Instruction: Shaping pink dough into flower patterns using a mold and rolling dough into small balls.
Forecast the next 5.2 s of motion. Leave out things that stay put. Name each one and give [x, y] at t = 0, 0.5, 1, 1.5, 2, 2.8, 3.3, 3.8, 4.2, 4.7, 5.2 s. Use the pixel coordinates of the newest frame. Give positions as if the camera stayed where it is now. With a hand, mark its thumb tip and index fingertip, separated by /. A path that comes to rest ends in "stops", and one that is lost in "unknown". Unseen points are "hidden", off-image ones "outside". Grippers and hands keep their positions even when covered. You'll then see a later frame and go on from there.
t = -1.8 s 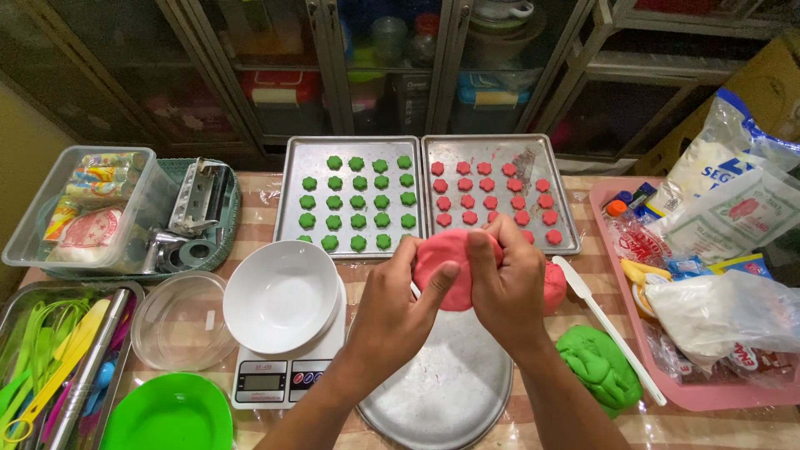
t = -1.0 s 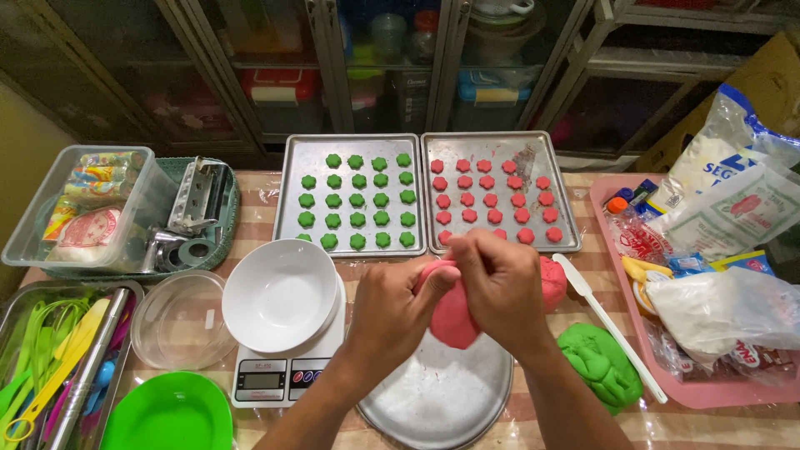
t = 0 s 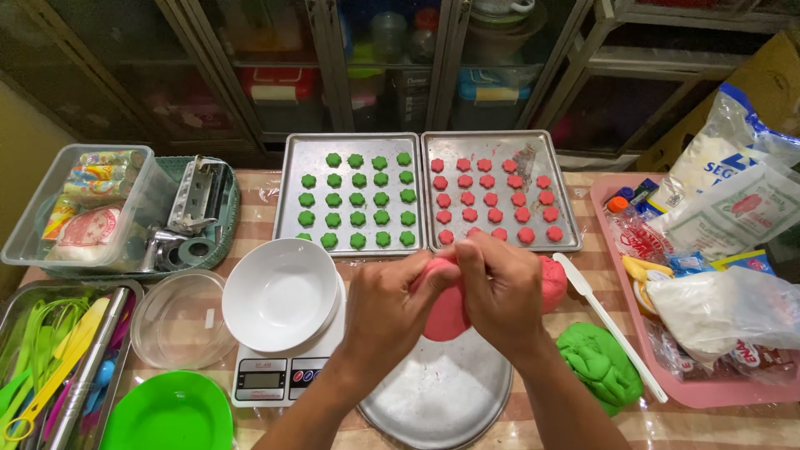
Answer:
smooth pink dough lump: [444, 297] [446, 296] [446, 294] [446, 293] [453, 295] [460, 292] [455, 288] [454, 291] [468, 285] [472, 288] [466, 285]
left hand: [456, 270]/[426, 297] [437, 266]/[415, 298] [445, 276]/[423, 296] [440, 280]/[436, 291] [456, 275]/[423, 299] [461, 276]/[445, 285] [449, 274]/[435, 286] [447, 266]/[443, 276] [457, 277]/[437, 296] [474, 285]/[451, 299] [465, 280]/[448, 284]
right hand: [462, 243]/[440, 259] [461, 247]/[473, 287] [464, 238]/[482, 279] [459, 243]/[475, 281] [461, 239]/[477, 281] [492, 247]/[451, 247] [481, 245]/[446, 244] [475, 247]/[441, 248] [518, 235]/[488, 282] [514, 234]/[483, 276] [513, 246]/[477, 274]

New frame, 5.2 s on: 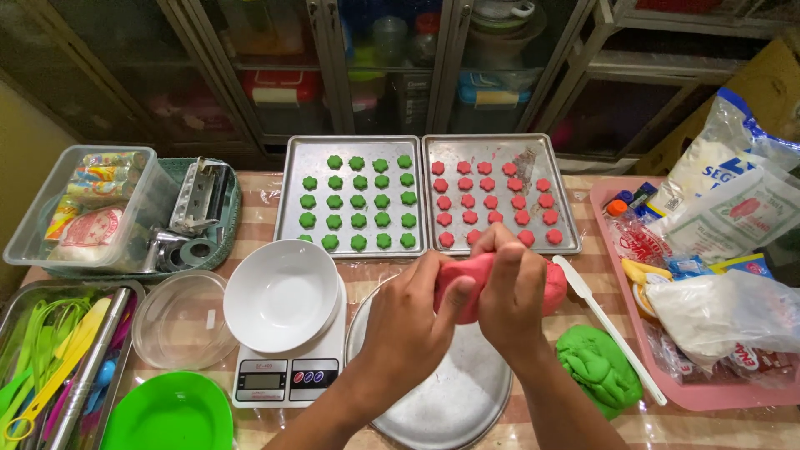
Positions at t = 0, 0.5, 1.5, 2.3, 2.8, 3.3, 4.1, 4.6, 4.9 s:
smooth pink dough lump: [469, 286] [462, 295] [461, 289] [453, 309] [449, 309] [451, 309] [451, 320] [450, 306] [460, 306]
left hand: [469, 280]/[451, 285] [459, 275]/[444, 290] [450, 275]/[441, 291] [453, 278]/[431, 306] [445, 268]/[416, 307] [452, 278]/[430, 306] [450, 283]/[420, 311] [462, 285]/[441, 287] [451, 277]/[451, 282]
right hand: [517, 248]/[480, 275] [507, 257]/[479, 287] [510, 255]/[483, 289] [469, 247]/[459, 288] [451, 253]/[480, 296] [457, 254]/[436, 275] [449, 253]/[462, 296] [474, 255]/[433, 285] [493, 250]/[496, 301]

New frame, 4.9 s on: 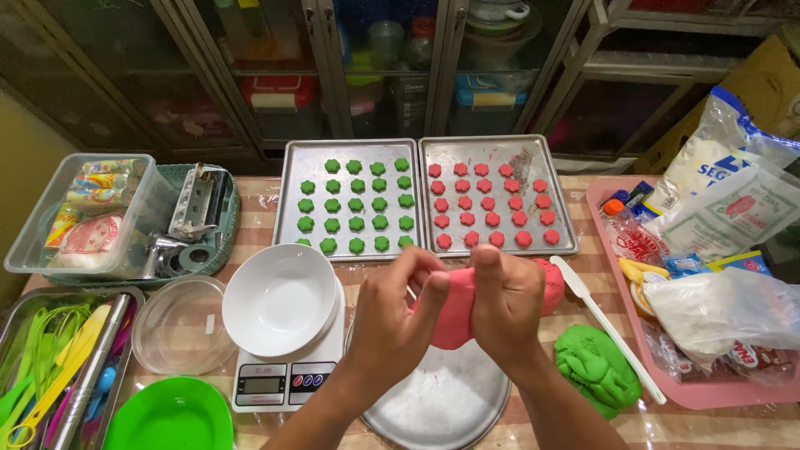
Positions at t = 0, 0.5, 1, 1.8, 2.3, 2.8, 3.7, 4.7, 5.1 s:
smooth pink dough lump: [455, 306] [437, 318] [441, 310] [443, 318] [445, 323] [441, 323] [442, 323] [447, 312] [453, 307]
left hand: [445, 277]/[446, 282] [433, 288]/[420, 301] [452, 287]/[434, 297] [444, 284]/[425, 305] [456, 293]/[421, 315] [442, 284]/[452, 283] [435, 295]/[420, 310] [448, 287]/[418, 312] [448, 278]/[424, 305]
right hand: [486, 250]/[492, 301] [442, 261]/[450, 306] [464, 250]/[429, 273] [458, 255]/[459, 297] [462, 257]/[453, 301] [461, 272]/[424, 292] [448, 265]/[464, 307] [486, 262]/[440, 290] [499, 259]/[474, 293]

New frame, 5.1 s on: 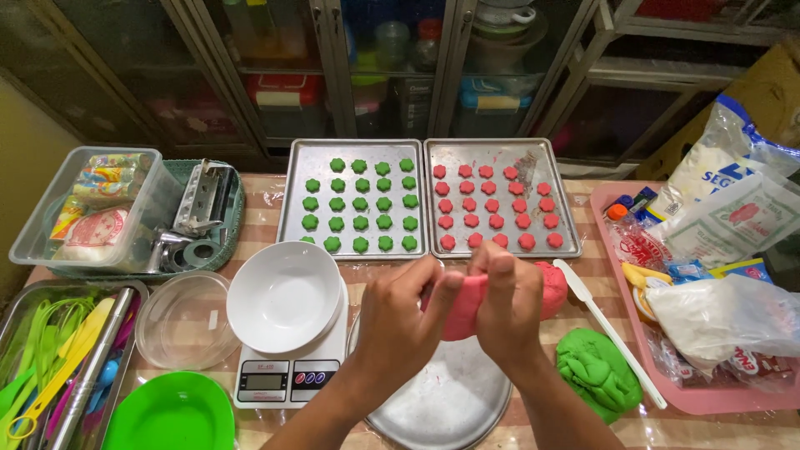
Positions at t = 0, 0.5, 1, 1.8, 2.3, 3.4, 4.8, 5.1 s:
smooth pink dough lump: [461, 306] [467, 311] [453, 315] [462, 320] [448, 324] [446, 312] [472, 290] [449, 322]
left hand: [457, 277]/[431, 304] [454, 286]/[443, 297] [461, 286]/[432, 308] [451, 280]/[460, 297] [454, 278]/[431, 305] [458, 279]/[425, 309] [471, 284]/[452, 304] [453, 273]/[417, 310]
right hand: [509, 259]/[481, 293] [529, 254]/[489, 298] [478, 256]/[486, 304] [504, 254]/[484, 302] [455, 251]/[457, 277] [473, 252]/[456, 303] [529, 238]/[485, 278] [456, 246]/[481, 289]

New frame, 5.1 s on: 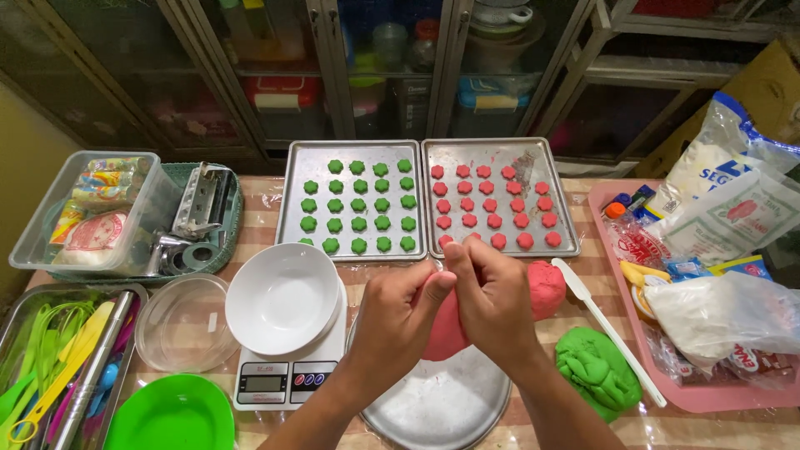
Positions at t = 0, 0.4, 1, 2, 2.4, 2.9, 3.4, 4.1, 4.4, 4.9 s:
smooth pink dough lump: [445, 321] [429, 296] [435, 278] [472, 262] [495, 281] [410, 280] [406, 303] [503, 276] [452, 259] [446, 268]
left hand: [448, 273]/[413, 310] [413, 259]/[421, 289] [433, 262]/[410, 276] [464, 287]/[459, 289] [438, 275]/[439, 287] [445, 269]/[424, 233] [388, 254]/[409, 306] [459, 315]/[413, 220] [491, 334]/[469, 251] [441, 286]/[428, 304]
right hand: [452, 246]/[477, 289] [444, 290]/[415, 246] [412, 291]/[413, 254] [444, 260]/[430, 239] [486, 243]/[464, 265] [488, 244]/[397, 227] [448, 257]/[412, 240] [525, 213]/[490, 274] [525, 233]/[439, 235] [485, 240]/[416, 235]

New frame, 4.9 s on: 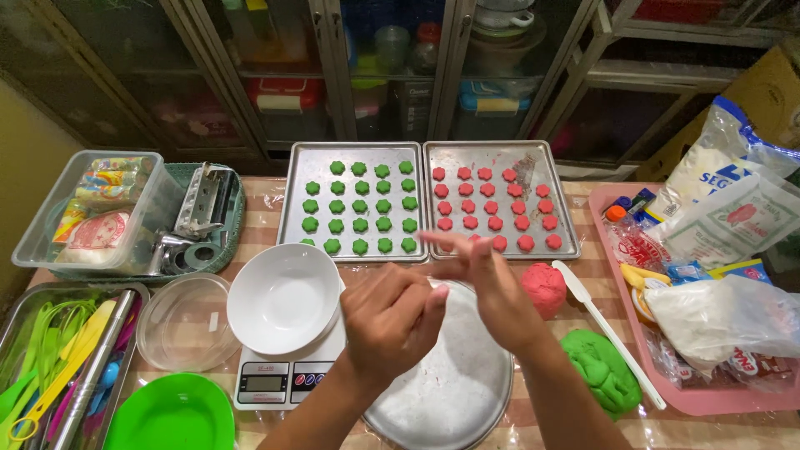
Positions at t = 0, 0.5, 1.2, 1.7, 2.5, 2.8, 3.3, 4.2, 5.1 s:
smooth pink dough lump: [448, 268] [441, 277] [478, 269] [415, 327] [511, 276] [436, 265] [401, 293] [505, 285] [413, 315]
left hand: [443, 285]/[429, 304] [391, 250]/[443, 219] [468, 310]/[455, 241] [415, 289]/[426, 325] [466, 289]/[452, 250] [486, 300]/[468, 249] [415, 256]/[428, 292] [457, 304]/[443, 228] [403, 260]/[413, 327]
right hand: [487, 240]/[418, 235] [430, 292]/[420, 232] [523, 214]/[459, 233] [479, 244]/[429, 224] [548, 208]/[500, 271] [512, 221]/[425, 222] [482, 251]/[426, 232] [525, 213]/[495, 280] [470, 247]/[443, 235]

